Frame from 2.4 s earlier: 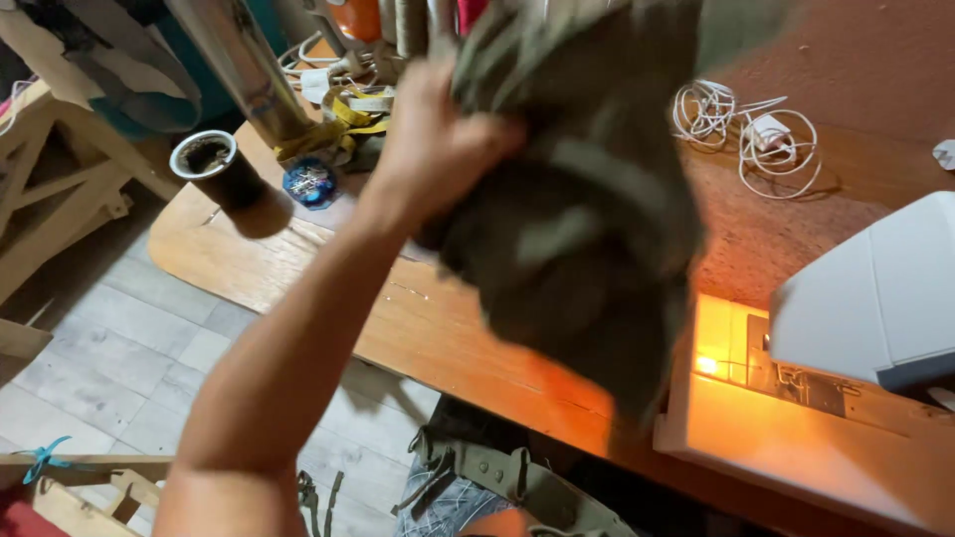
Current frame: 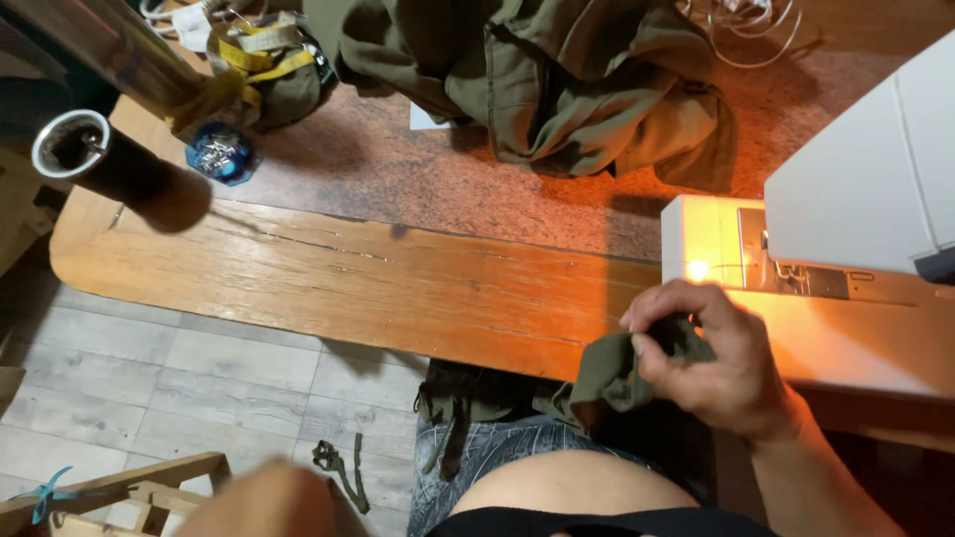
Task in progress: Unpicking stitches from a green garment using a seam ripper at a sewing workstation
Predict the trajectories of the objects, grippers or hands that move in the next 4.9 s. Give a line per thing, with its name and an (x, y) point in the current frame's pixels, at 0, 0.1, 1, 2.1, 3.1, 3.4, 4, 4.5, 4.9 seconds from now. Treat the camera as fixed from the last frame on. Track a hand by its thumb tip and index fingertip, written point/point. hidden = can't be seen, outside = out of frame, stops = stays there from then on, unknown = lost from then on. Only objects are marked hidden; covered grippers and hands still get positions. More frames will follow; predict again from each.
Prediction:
green waistband strip with buttons: (575, 395) (585, 402) (612, 383) (577, 360) (597, 383) (601, 384) (596, 375) stops
right hand: (637, 344)/(647, 317) (628, 368)/(638, 342) (620, 377)/(625, 329) (603, 387)/(622, 388) (618, 371)/(620, 312) (612, 375)/(616, 318) (613, 370)/(610, 327) (628, 355)/(627, 318) (637, 355)/(630, 338)

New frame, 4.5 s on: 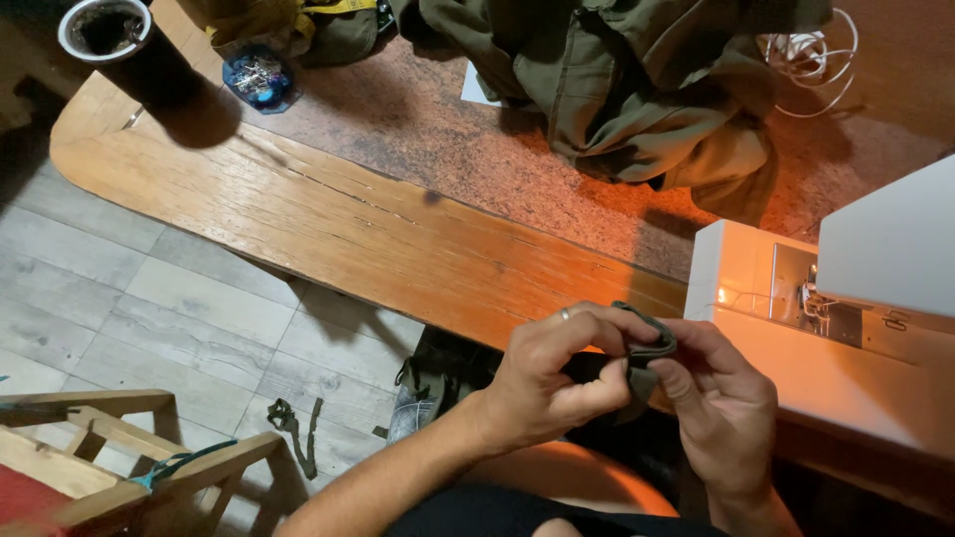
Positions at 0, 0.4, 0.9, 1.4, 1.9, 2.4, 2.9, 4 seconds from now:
green waistband strip with buttons: (619, 373) (620, 370) (620, 379) (621, 382) (622, 385) (626, 388) (630, 391) (643, 389)
left hand: (629, 363)/(617, 362) (622, 357)/(623, 346) (630, 361)/(614, 364) (631, 363)/(617, 365) (631, 366)/(616, 370) (632, 370)/(619, 370) (636, 369)/(622, 375) (644, 389)/(633, 382)
right hand: (659, 362)/(661, 327) (666, 364)/(659, 347) (664, 367)/(662, 345) (663, 374)/(694, 324) (669, 372)/(684, 327) (663, 380)/(706, 350) (667, 381)/(712, 364) (668, 409)/(712, 377)

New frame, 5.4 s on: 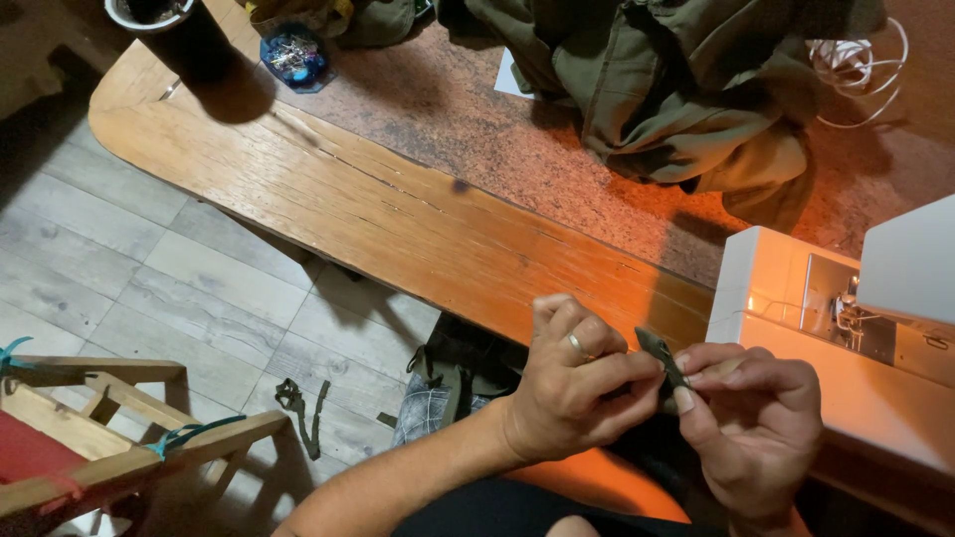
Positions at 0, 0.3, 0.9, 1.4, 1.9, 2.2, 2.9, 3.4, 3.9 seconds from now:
green waistband strip with buttons: (664, 376) (666, 377) (665, 372) (663, 373) (662, 375) (639, 362) (606, 353) (609, 352) (635, 356)
left hand: (665, 368)/(657, 365) (667, 370)/(660, 368) (665, 369)/(656, 364) (662, 369)/(655, 364) (659, 371)/(652, 359) (620, 340)/(619, 329) (615, 310)/(613, 308) (616, 313)/(613, 312) (627, 349)/(625, 340)
right hand: (684, 394)/(734, 383) (686, 393)/(734, 383) (680, 397)/(733, 391) (677, 398)/(729, 395) (684, 392)/(723, 393) (703, 396)/(734, 360) (645, 365)/(651, 338) (643, 374)/(654, 343) (658, 368)/(674, 303)

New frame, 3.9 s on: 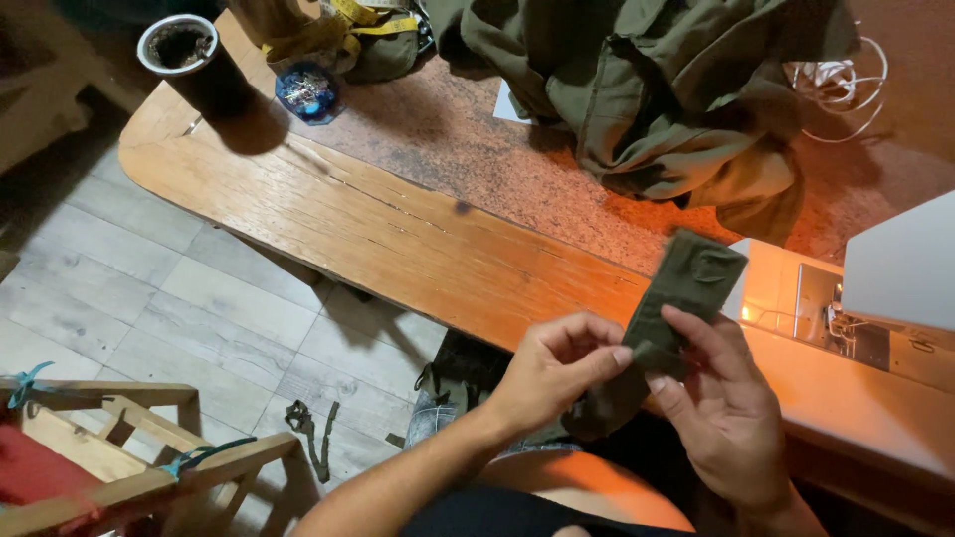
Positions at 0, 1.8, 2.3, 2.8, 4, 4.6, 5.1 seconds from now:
green waistband strip with buttons: (634, 365) (479, 284) (455, 291) (480, 272) (530, 72) (480, 166) (469, 164)
black thread snips: (424, 30) hidden hidden hidden hidden (431, 21) (444, 37)
left hand: (626, 359)/(624, 350) (386, 377)/(396, 381) (374, 348)/(403, 360) (429, 364)/(432, 357) (550, 180)/(544, 172) (461, 274)/(454, 267) (469, 252)/(458, 265)

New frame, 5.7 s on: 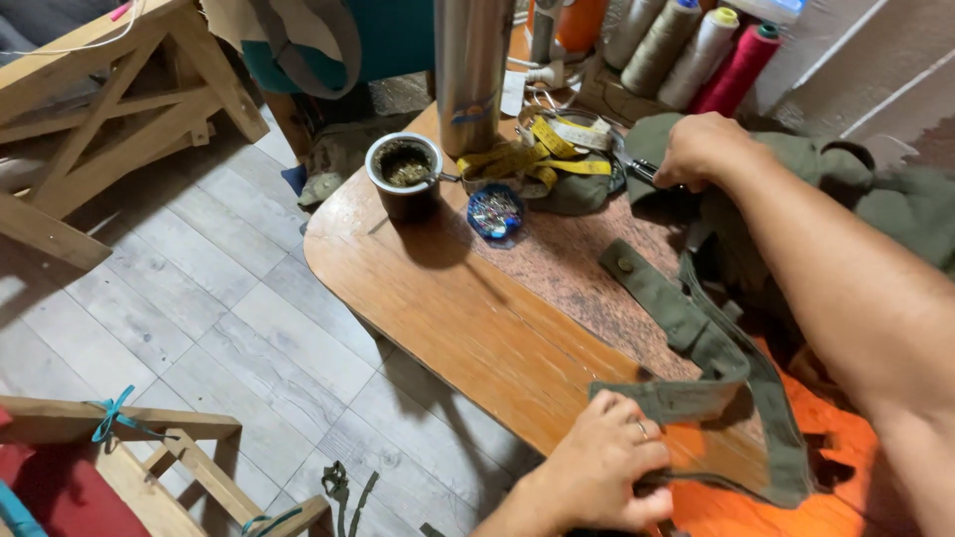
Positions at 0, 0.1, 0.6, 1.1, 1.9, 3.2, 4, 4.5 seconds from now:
green waistband strip with buttons: (724, 380) (730, 390) (762, 441) (769, 498) (778, 460) (769, 445) (760, 443) (760, 442)
black thread snips: (651, 173) (643, 176) (667, 180) (808, 409) (714, 466) (710, 536) stops
left hand: (667, 493)/(652, 472) (671, 497)/(656, 472) (635, 428)/(630, 416) outside outside (680, 527)/(681, 521) (680, 513)/(674, 513) (680, 518)/(680, 515)
right hand: (658, 182)/(677, 186) (666, 200)/(681, 192) (679, 203)/(683, 187) (784, 429)/(834, 406) (700, 501)/(696, 473) outside outside outside

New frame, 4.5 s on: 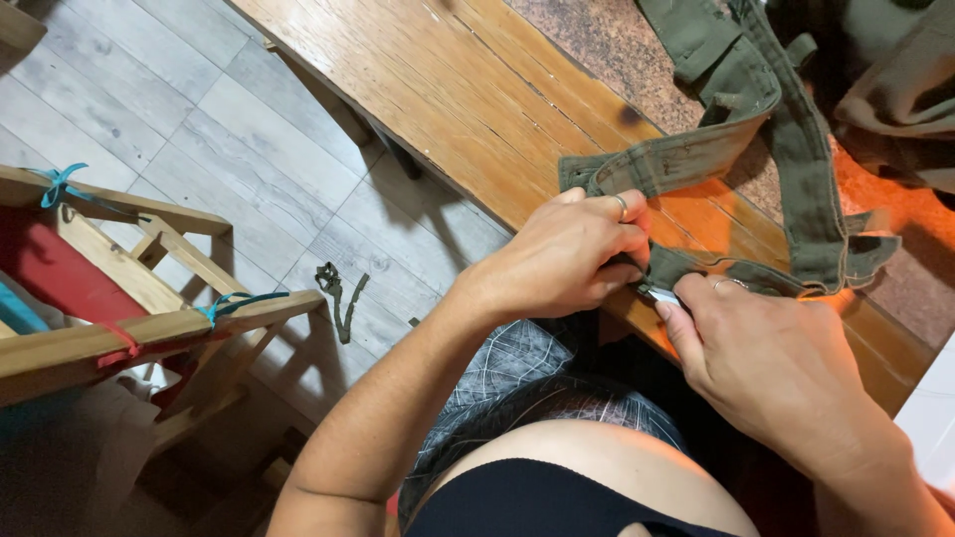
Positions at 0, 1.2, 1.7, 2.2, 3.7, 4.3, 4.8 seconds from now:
green waistband strip with buttons: (761, 172) (801, 170) (802, 168) (803, 169) (851, 228) (860, 237) (849, 242)
black thread snips: (664, 298) (923, 338) outside outside (930, 517) (895, 496) (891, 500)
left hand: (633, 276)/(634, 274) (817, 331)/(782, 317) (857, 328)/(840, 322) (871, 332)/(847, 344) (885, 404)/(869, 428) (868, 417)/(840, 424) (859, 419)/(832, 431)
right hand: (668, 309)/(708, 318) (856, 322)/(844, 312) (899, 311)/(910, 286) (923, 320)/(948, 288) outside/(867, 495) (895, 455)/(874, 493) (879, 454)/(869, 494)

